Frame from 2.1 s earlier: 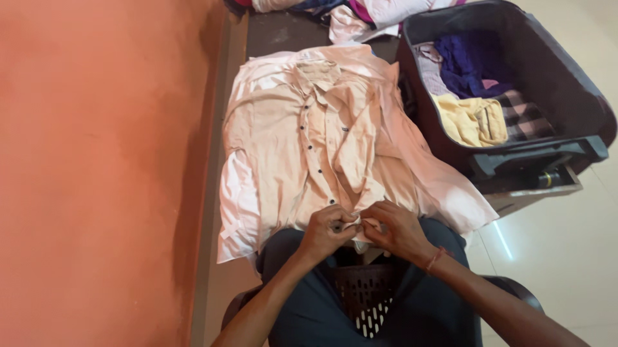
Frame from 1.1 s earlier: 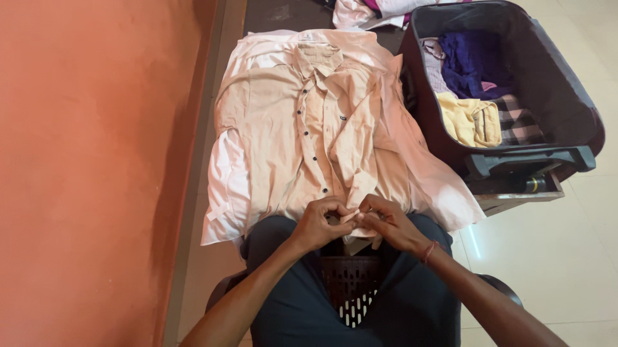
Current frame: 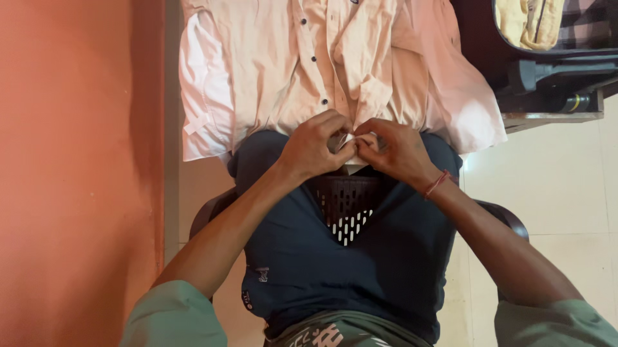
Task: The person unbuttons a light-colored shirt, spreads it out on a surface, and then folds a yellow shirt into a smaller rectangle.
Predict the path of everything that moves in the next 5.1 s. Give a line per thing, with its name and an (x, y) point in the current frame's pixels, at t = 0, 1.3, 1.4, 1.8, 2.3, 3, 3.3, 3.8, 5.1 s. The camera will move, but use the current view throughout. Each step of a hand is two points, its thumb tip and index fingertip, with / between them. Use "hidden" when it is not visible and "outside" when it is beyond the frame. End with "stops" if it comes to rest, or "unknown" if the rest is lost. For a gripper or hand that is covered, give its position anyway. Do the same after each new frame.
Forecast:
left hand: (353, 146)/(347, 132) (347, 144)/(343, 144) (344, 139)/(345, 145) (346, 137)/(351, 145) (345, 139)/(347, 147) (331, 121)/(335, 117) (352, 148)/(360, 139) (361, 139)/(346, 111) (351, 147)/(351, 143)
right hand: (356, 147)/(359, 135) (350, 154)/(356, 145) (350, 156)/(358, 146) (352, 153)/(358, 143) (351, 156)/(356, 144) (384, 127)/(375, 118) (377, 129)/(369, 146) (381, 125)/(362, 140) (446, 86)/(509, 59)

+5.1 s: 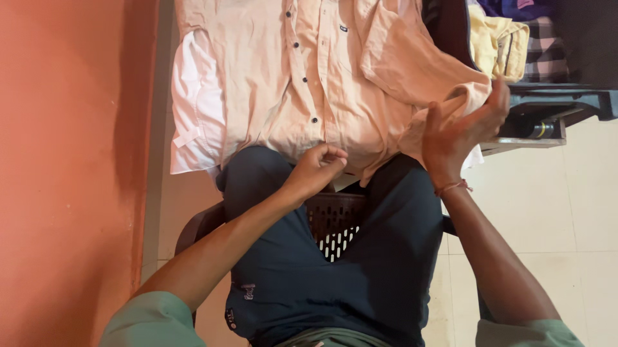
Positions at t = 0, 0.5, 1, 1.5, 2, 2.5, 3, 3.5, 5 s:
beige button-up shirt: (319, 69) (308, 62) (300, 36) (314, 54) (302, 37) (316, 46) (321, 48) (321, 46) (313, 60)
left hand: (342, 163)/(343, 158) (242, 82)/(244, 78) (158, 23)/(156, 9) (170, 42)/(170, 37) outside (233, 46)/(234, 27) (342, 62)/(353, 35) (329, 76)/(351, 53) (303, 131)/(301, 121)
right hand: (435, 110)/(491, 90) (385, 132)/(408, 104) (306, 105)/(316, 66) (300, 95)/(307, 67) (304, 95)/(310, 68) (309, 93)/(316, 71) (309, 92)/(314, 82) (313, 94)/(316, 81) (310, 136)/(306, 118)

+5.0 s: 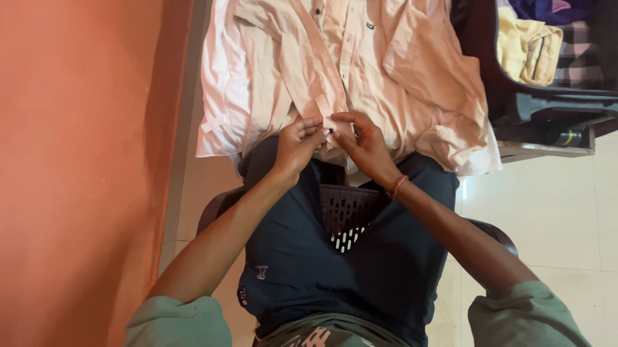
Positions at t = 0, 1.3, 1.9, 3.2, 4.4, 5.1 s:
left hand: (326, 130)/(324, 121) (328, 137)/(323, 125) (328, 136)/(326, 133) (316, 130)/(313, 117) outside (323, 134)/(316, 116)
right hand: (334, 134)/(330, 117) (333, 137)/(339, 131) (335, 136)/(337, 127) (336, 125)/(336, 125) (334, 191)/(332, 166) (421, 148)/(426, 126)

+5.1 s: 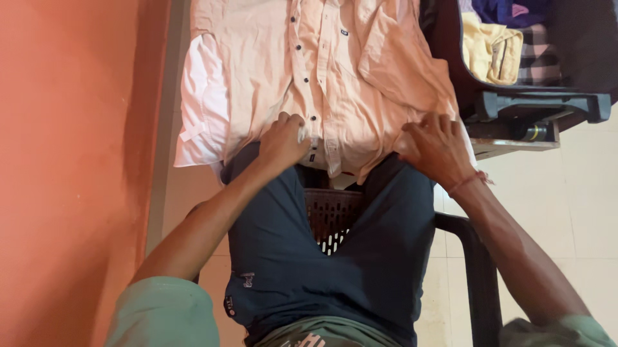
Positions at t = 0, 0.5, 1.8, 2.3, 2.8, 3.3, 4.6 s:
beige button-up shirt: (319, 66) (321, 62) (315, 62) (308, 59) (312, 62) (316, 48) (321, 60)
left hand: (309, 141)/(302, 124) (319, 144)/(314, 121) (325, 160)/(330, 137) (325, 159)/(329, 133) (327, 162)/(328, 135) (341, 143)/(329, 124) (389, 147)/(381, 122)
right hand: (404, 152)/(408, 131) (477, 160)/(478, 153) outside outside outside (324, 71)/(344, 55) (379, 122)/(399, 66)

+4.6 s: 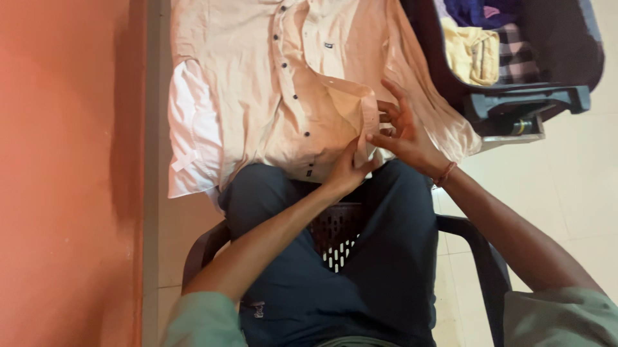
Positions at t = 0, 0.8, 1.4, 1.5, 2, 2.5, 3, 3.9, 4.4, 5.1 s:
beige button-up shirt: (304, 82) (305, 79) (304, 83) (302, 84) (303, 85) (304, 84) (291, 70) (288, 77) (296, 84) (292, 82)
left hand: (381, 159)/(370, 134) (421, 157)/(424, 144) (367, 179)/(361, 176) (366, 178)/(359, 177) (359, 179)/(354, 186) (364, 183)/(358, 183) (401, 158)/(389, 124) (409, 138)/(400, 117) (401, 129)/(387, 109) (418, 154)/(392, 115)
right hand: (371, 140)/(384, 83) (426, 153)/(431, 129) (410, 159)/(427, 135) (409, 159)/(425, 134) (424, 155)/(427, 135) (431, 173)/(438, 137) (332, 53)/(331, 23) outside outside (369, 59)/(372, 37)

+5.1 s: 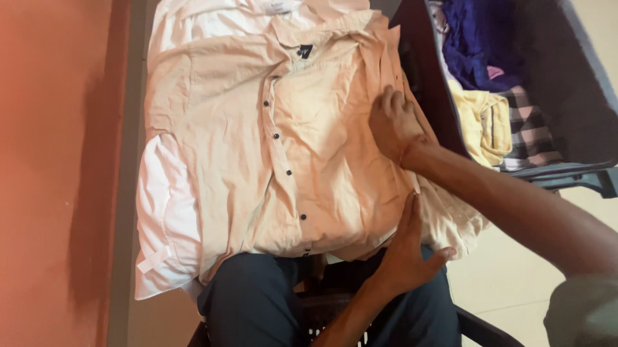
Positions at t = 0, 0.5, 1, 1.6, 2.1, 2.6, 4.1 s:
beige button-up shirt: (297, 149) (298, 143) (299, 147) (298, 159) (295, 157) (294, 163) (301, 156)
left hand: (452, 254)/(416, 197) (395, 228)/(380, 201) (309, 211)/(294, 204) (280, 202)/(275, 201) (280, 203)/(272, 199) (266, 201)/(262, 198) (150, 247)/(145, 239)
right hand: (383, 119)/(388, 96) (393, 123)/(389, 98) (331, 184)/(335, 172) (279, 276)/(278, 255) (294, 272)/(295, 246) (275, 278)/(275, 266) (307, 257)/(301, 251)

